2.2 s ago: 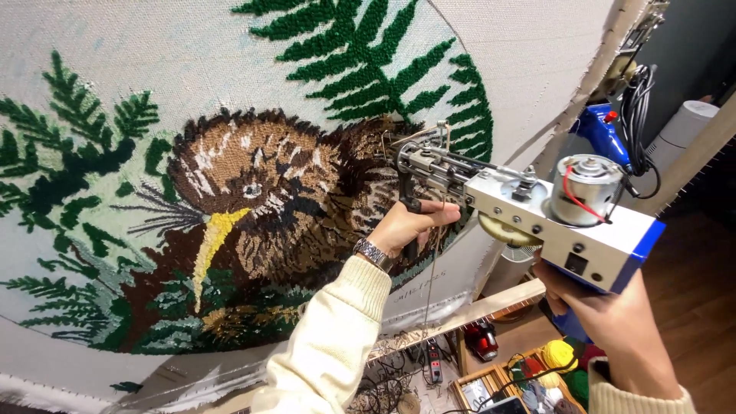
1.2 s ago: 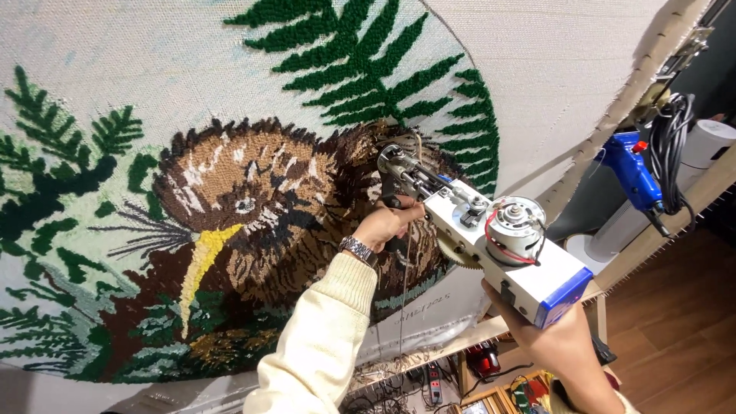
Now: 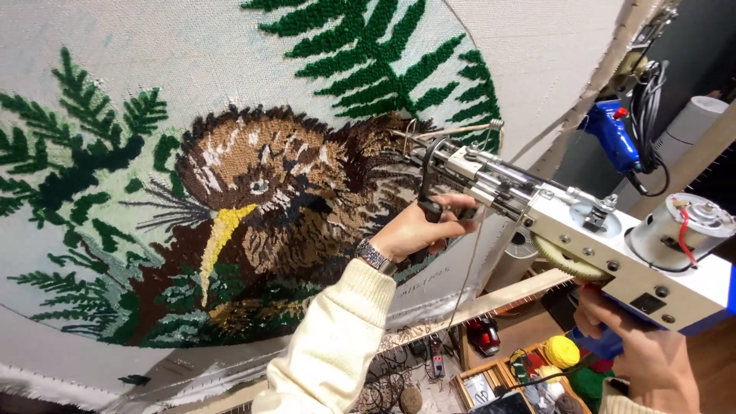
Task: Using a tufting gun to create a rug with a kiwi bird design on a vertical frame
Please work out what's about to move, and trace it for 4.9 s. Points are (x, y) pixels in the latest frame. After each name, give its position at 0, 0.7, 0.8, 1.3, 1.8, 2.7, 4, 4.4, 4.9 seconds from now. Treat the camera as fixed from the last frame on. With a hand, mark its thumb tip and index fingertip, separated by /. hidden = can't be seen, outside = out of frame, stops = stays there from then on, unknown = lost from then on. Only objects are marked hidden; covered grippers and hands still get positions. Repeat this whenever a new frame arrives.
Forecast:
white and blue tufting gun: (566, 228) (445, 265) (406, 266) (315, 266) (306, 270) (300, 280) (302, 287) stops
left hand: (466, 227)/(477, 205) (372, 271)/(377, 272) (340, 279)/(338, 287) (273, 297)/(275, 309) (264, 297)/(263, 319) (258, 305)/(266, 299) (260, 312)/(251, 298) (258, 311)/(250, 300) (258, 311)/(245, 309)
right hand: (594, 296)/(587, 272) (533, 286)/(497, 284) (554, 235)/(493, 234) (386, 153)/(392, 138) (376, 154)/(385, 144) (380, 149)/(382, 139) (378, 146)/(379, 145) (372, 142)/(376, 135) (381, 161)/(393, 161)

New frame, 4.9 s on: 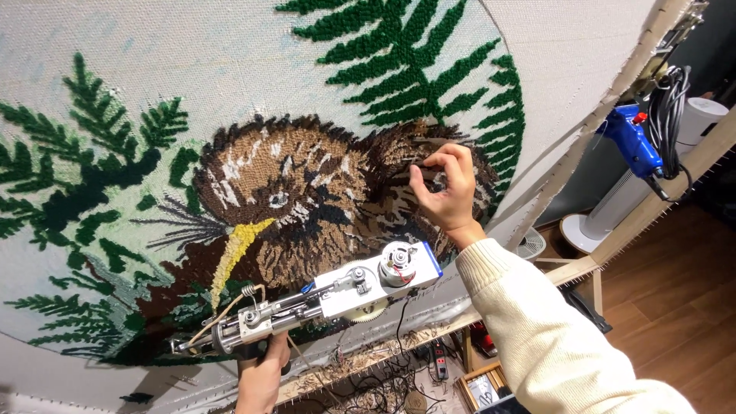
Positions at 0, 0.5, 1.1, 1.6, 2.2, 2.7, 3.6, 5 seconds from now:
white and blue tufting gun: (327, 299) (335, 303) (338, 302) (349, 300) (355, 305) (354, 309) (377, 297) (569, 270)
left hand: (284, 325)/(266, 321) (292, 328)/(283, 318) (294, 324)/(279, 347) (307, 320)/(300, 328) (309, 326)/(309, 343) (308, 331)/(310, 339) (327, 327)/(324, 304) (477, 287)/(484, 278)
right hand: (415, 167)/(427, 167) (415, 156)/(425, 148) (412, 152)/(419, 140) (413, 163)/(420, 152) (412, 175)/(419, 174) (425, 165)/(423, 166) (489, 229)/(439, 257) (598, 340)/(604, 314)

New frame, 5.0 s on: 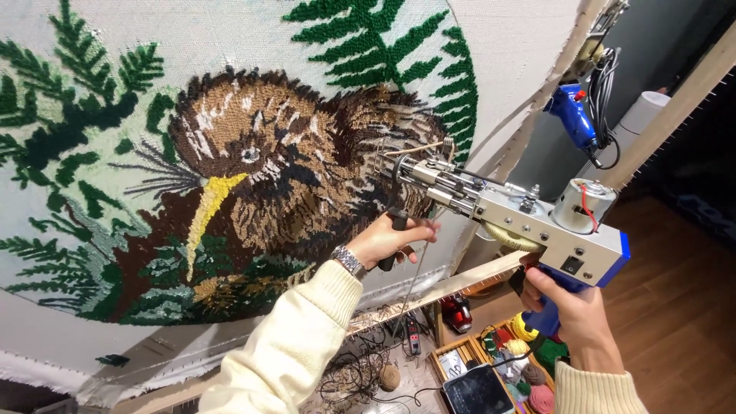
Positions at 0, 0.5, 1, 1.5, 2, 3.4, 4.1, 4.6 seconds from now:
white and blue tufting gun: (508, 216) (508, 213) (506, 189) (503, 173) (480, 160) (454, 163) (542, 156) (530, 167)
left hand: (432, 234)/(439, 229) (427, 238)/(430, 238) (436, 195)/(431, 189) (442, 176)/(429, 166) (433, 157)/(422, 151) (415, 149)/(411, 152) (461, 163)/(465, 162) (461, 175)/(463, 171)
right hand: (529, 273)/(536, 253) (530, 268)/(534, 256) (523, 246)/(535, 227) (517, 223)/(526, 203) (495, 213)/(505, 192) (527, 205)/(520, 200) (568, 210)/(584, 219) (553, 224)/(566, 206)

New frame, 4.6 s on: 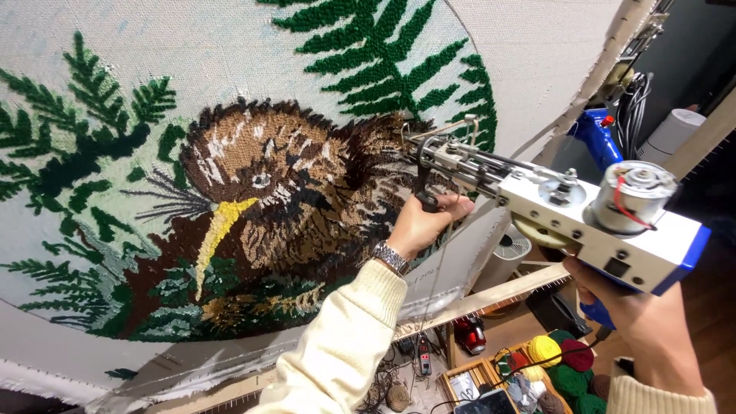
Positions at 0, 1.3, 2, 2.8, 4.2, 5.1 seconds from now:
white and blue tufting gun: (543, 202) (470, 176) (464, 175) (560, 188) (497, 183) (475, 180)
left hand: (468, 207)/(471, 202) (431, 176)/(432, 173) (423, 170)/(426, 174) (468, 196)/(474, 168) (454, 186)/(455, 176) (435, 175)/(437, 169)
right hand: (568, 267)/(583, 248) (515, 244)/(520, 223) (514, 236)/(520, 226) (580, 241)/(580, 233) (513, 239)/(538, 186) (508, 246)/(531, 195)

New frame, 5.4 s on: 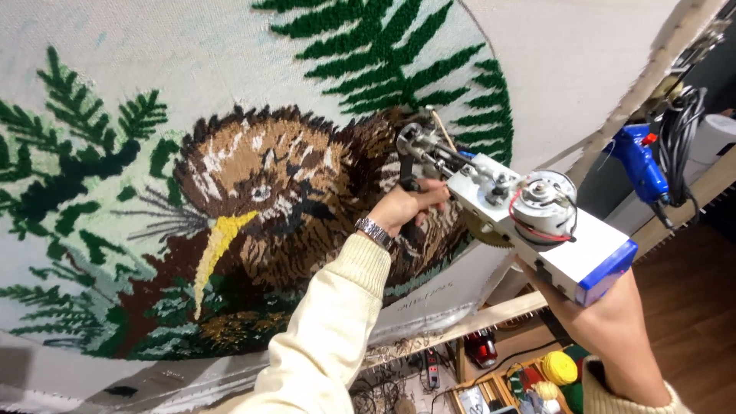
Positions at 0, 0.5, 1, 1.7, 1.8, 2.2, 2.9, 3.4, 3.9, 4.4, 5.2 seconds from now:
white and blue tufting gun: (495, 202) (575, 216) (553, 223) (607, 237) (614, 241) (619, 246) (578, 245) (578, 247) (564, 236) (546, 221) (492, 201)
left hand: (448, 193)/(452, 195) (479, 221)/(485, 217) (468, 231)/(483, 219) (395, 150)/(391, 147) (394, 160)/(390, 157) (404, 144)/(402, 137) (479, 243)/(483, 244) (489, 263)/(486, 261) (487, 242)/(479, 222) (479, 223)/(476, 209) (447, 197)/(443, 185)
right hand: (521, 273)/(540, 219) (603, 282)/(613, 295) (581, 290)/(598, 296) (628, 310)/(637, 299) (633, 315)/(641, 307) (639, 324)/(657, 307) (603, 317)/(615, 288) (608, 321)/(618, 288) (588, 310)/(603, 286) (566, 292)/(590, 250) (530, 278)/(556, 223)

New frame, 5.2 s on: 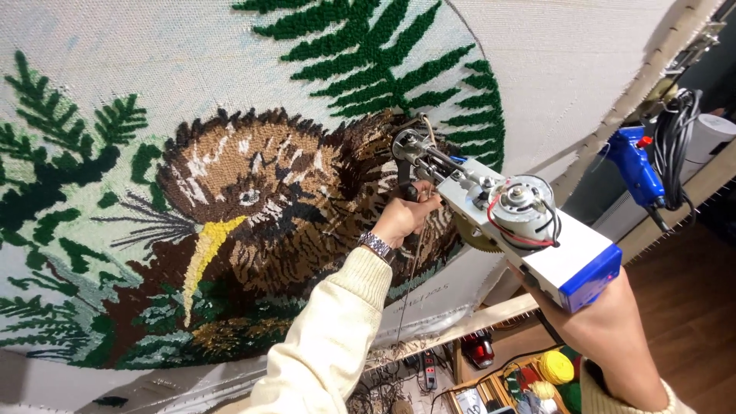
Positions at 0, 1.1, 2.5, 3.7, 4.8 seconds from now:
white and blue tufting gun: (483, 202) (534, 210) (576, 240) (491, 207) (502, 200)
left hand: (439, 198)/(435, 186) (444, 222)/(462, 203) (487, 252)/(489, 252) (457, 212)/(458, 206) (444, 194)/(450, 192)
right hand: (520, 282)/(545, 226) (558, 279)/(577, 263) (605, 316)/(612, 299) (517, 290)/(557, 226) (524, 271)/(550, 209)

